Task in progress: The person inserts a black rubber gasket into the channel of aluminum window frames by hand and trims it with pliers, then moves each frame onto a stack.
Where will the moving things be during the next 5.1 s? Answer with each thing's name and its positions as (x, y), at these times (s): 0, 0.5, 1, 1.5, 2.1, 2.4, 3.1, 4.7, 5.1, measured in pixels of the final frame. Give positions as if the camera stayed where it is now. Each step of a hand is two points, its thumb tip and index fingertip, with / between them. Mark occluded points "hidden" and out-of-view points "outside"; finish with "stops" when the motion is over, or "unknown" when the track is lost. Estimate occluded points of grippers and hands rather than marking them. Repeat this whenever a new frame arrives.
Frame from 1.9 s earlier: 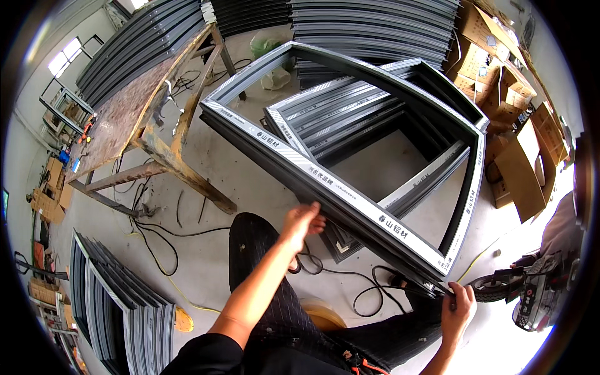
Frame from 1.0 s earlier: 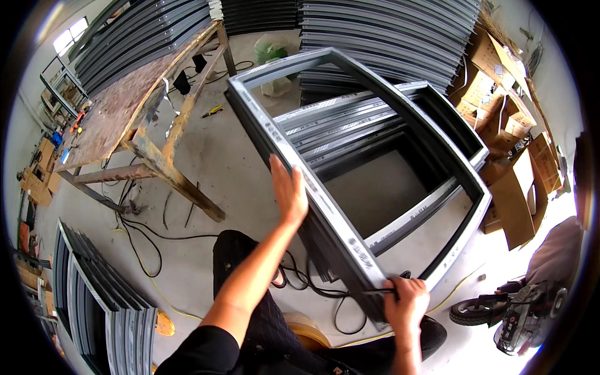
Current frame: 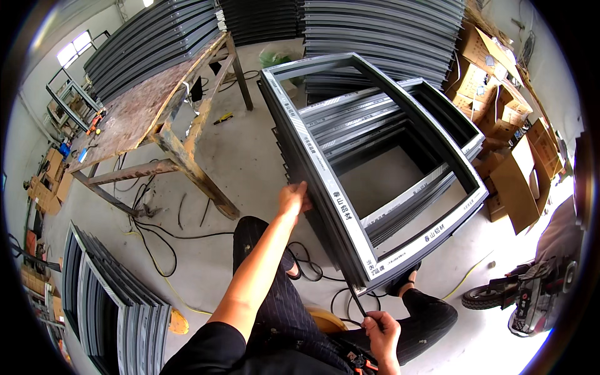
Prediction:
grey aluminum window frame: (367, 161) (367, 163) (367, 164) (362, 161) (365, 164) (367, 164) (368, 169) (366, 162) (375, 175)
black rubber gasket strip: (358, 302) (357, 302) (358, 302) (356, 302) (355, 302) (353, 305) (356, 304) (352, 296) (310, 311)
left hand: (306, 183)/(307, 191) (318, 207)/(319, 214) (331, 235)/(336, 242) (303, 173)/(303, 184) (321, 217)/(325, 223) (330, 235)/(333, 240) (326, 229)/(332, 244) (330, 243)/(340, 251) (301, 260)/(309, 266)
right hand: (367, 320)/(367, 318) (365, 318)/(366, 314) (364, 318)/(367, 314) (364, 321)/(367, 317) (361, 321)/(365, 316) (362, 322)/(361, 319) (360, 321)/(363, 316) (421, 236)/(428, 227) (389, 258)/(398, 269)

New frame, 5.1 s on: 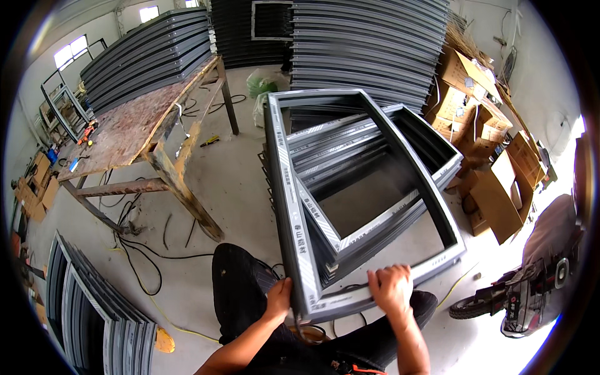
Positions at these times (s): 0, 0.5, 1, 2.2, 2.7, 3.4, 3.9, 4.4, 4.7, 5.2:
grey aluminum window frame: (356, 197) (360, 185) (358, 190) (338, 195) (326, 198) (326, 200) (335, 196) (348, 201) (353, 197) (353, 198)
black rubber gasket strip: (298, 326) (285, 289) (286, 300) (292, 299) (288, 296) (287, 295) (289, 299) (283, 303) (283, 304) (285, 307)
orange-handled pliers: (358, 368) (358, 368) (355, 369) (323, 321) (322, 315) (324, 315) (354, 355) outside stops
left hand: (288, 278)/(296, 284) (286, 242)/(293, 250) (288, 260)/(299, 267) (288, 304)/(291, 307) (287, 303)/(286, 302) (286, 302)/(283, 302) (286, 302)/(286, 303) (284, 283)/(291, 286) (285, 278)/(289, 280) (287, 272)/(291, 278)
right hand: (372, 272)/(381, 282) (365, 255)/(372, 259) (338, 366)/(341, 353) (318, 332)/(319, 314) (318, 324)/(314, 307) (316, 321)/(314, 307) (349, 357)/(349, 340) (307, 338)/(314, 322) (279, 326)/(290, 312) (282, 323)/(280, 320)

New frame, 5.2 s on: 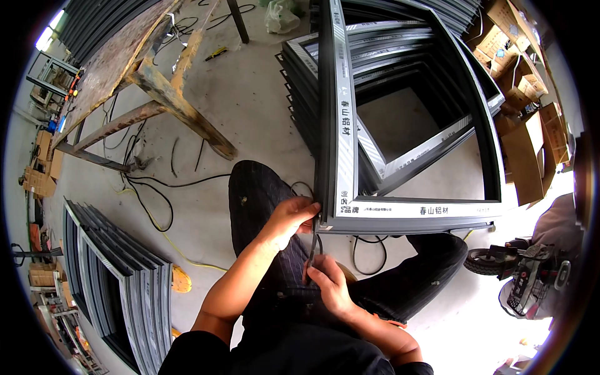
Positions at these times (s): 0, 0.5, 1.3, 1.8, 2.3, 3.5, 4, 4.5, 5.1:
grey aluminum window frame: (405, 114) (405, 116) (403, 117) (403, 117) (400, 117) (408, 118) (413, 116) (406, 102) (406, 102)
black rubber gasket strip: (313, 248) (312, 252) (329, 252) (331, 232) (331, 233) (384, 220) (393, 232) (419, 265) (390, 243)
orange-handled pliers: (392, 323) (392, 323) (392, 323) (392, 323) (392, 323) (392, 323) (392, 323) (392, 323) (405, 334)
left hand: (317, 203)/(321, 210) (317, 203)/(318, 212) (316, 227)/(317, 233) (316, 238)/(319, 236) (318, 232)/(322, 236) (287, 195)/(291, 202) (359, 229)/(361, 235) (410, 266)/(416, 260) (381, 251)/(377, 250)
right hand: (309, 269)/(307, 265) (316, 268)/(306, 269) (330, 264)/(333, 254) (346, 240)/(347, 232) (344, 240)/(346, 232) (435, 230)/(438, 226) (437, 230)/(440, 226) (424, 273)/(428, 268) (381, 308)/(390, 291)

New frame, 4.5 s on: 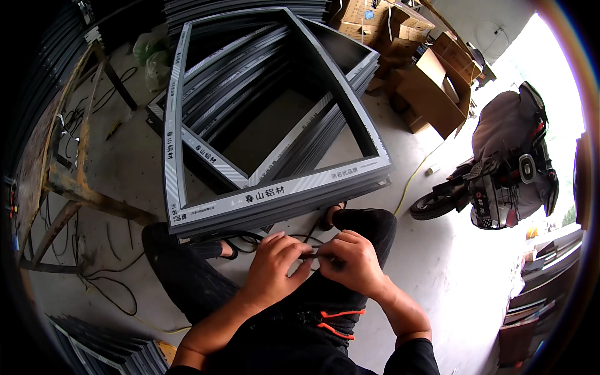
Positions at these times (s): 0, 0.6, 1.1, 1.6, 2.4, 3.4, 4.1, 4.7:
black rubber gasket strip: (313, 255) (273, 247) (254, 248) (251, 259) (249, 263) (267, 265) (229, 260) (305, 221)
orange-handled pliers: (335, 322) (329, 320) (329, 316) (295, 295) (274, 277) (290, 268) (329, 318) (331, 326)
left hand: (305, 259)/(306, 252) (268, 258)/(264, 258) (245, 259)/(245, 261) (253, 265)/(252, 266) (240, 277)/(237, 277) (259, 276)/(253, 271) (309, 230)/(311, 214) (300, 219)/(303, 209)
right hand: (325, 259)/(324, 253) (312, 305)/(309, 287) (317, 305)/(316, 296) (291, 321)/(281, 300) (270, 296)/(266, 279) (293, 274)/(299, 266) (329, 326)/(330, 314) (300, 228)/(299, 225)

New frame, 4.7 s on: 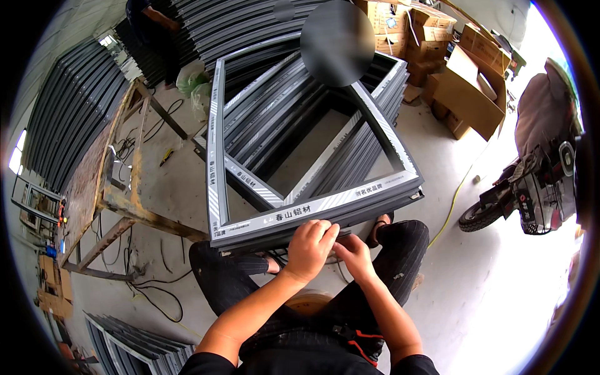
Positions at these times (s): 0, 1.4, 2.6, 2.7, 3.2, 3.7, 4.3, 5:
grey aluminum window frame: (300, 141) (304, 141) (292, 142) (289, 141) (271, 142) (271, 140) (264, 141) (257, 145)
black rubber gasket strip: (339, 238) (327, 238) (306, 242) (305, 243) (297, 242) (294, 244) (286, 246) (273, 251)
left hand: (332, 236)/(334, 226) (319, 243)/(323, 233) (282, 254)/(281, 243) (279, 256)/(278, 246) (272, 253)/(272, 246) (273, 253)/(274, 246) (274, 253)/(274, 244) (264, 256)/(263, 248)
right hand: (336, 245)/(336, 242) (337, 229)/(338, 235) (334, 231)/(333, 231) (334, 231)/(334, 231) (328, 232)/(328, 232) (318, 236)/(318, 236) (301, 240)/(300, 243) (288, 244)/(286, 250)

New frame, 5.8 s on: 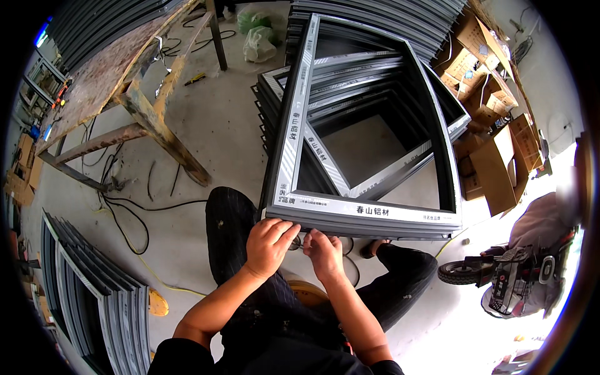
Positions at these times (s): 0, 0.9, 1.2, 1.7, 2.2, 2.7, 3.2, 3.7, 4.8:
grey aluminum window frame: (364, 127) (364, 127) (364, 128) (362, 125) (359, 125) (372, 133) (380, 139) (384, 144) (395, 138)
black rubber gasket strip: (303, 232) (287, 232) (284, 233) (268, 228) (262, 227) (317, 235) (336, 233) (360, 234) (338, 265)
orange-handled pliers: (349, 347) (349, 347) (349, 347) (349, 347) (349, 347) (349, 347) (349, 347) (349, 347) (362, 327)
left hand: (293, 235)/(297, 227) (280, 235)/(286, 227) (277, 233)/(281, 226) (246, 227)/(246, 223) (247, 228)/(248, 223) (258, 225)/(255, 222) (254, 220)/(251, 214) (251, 221)/(248, 217) (331, 257)/(334, 258)
right hand: (317, 230)/(313, 235) (298, 229)/(296, 234) (296, 229)/(295, 234) (287, 228)/(284, 231) (276, 228)/(272, 230) (378, 235)/(374, 239) (405, 235)/(400, 238) (438, 235)/(436, 238) (360, 309)/(365, 291)

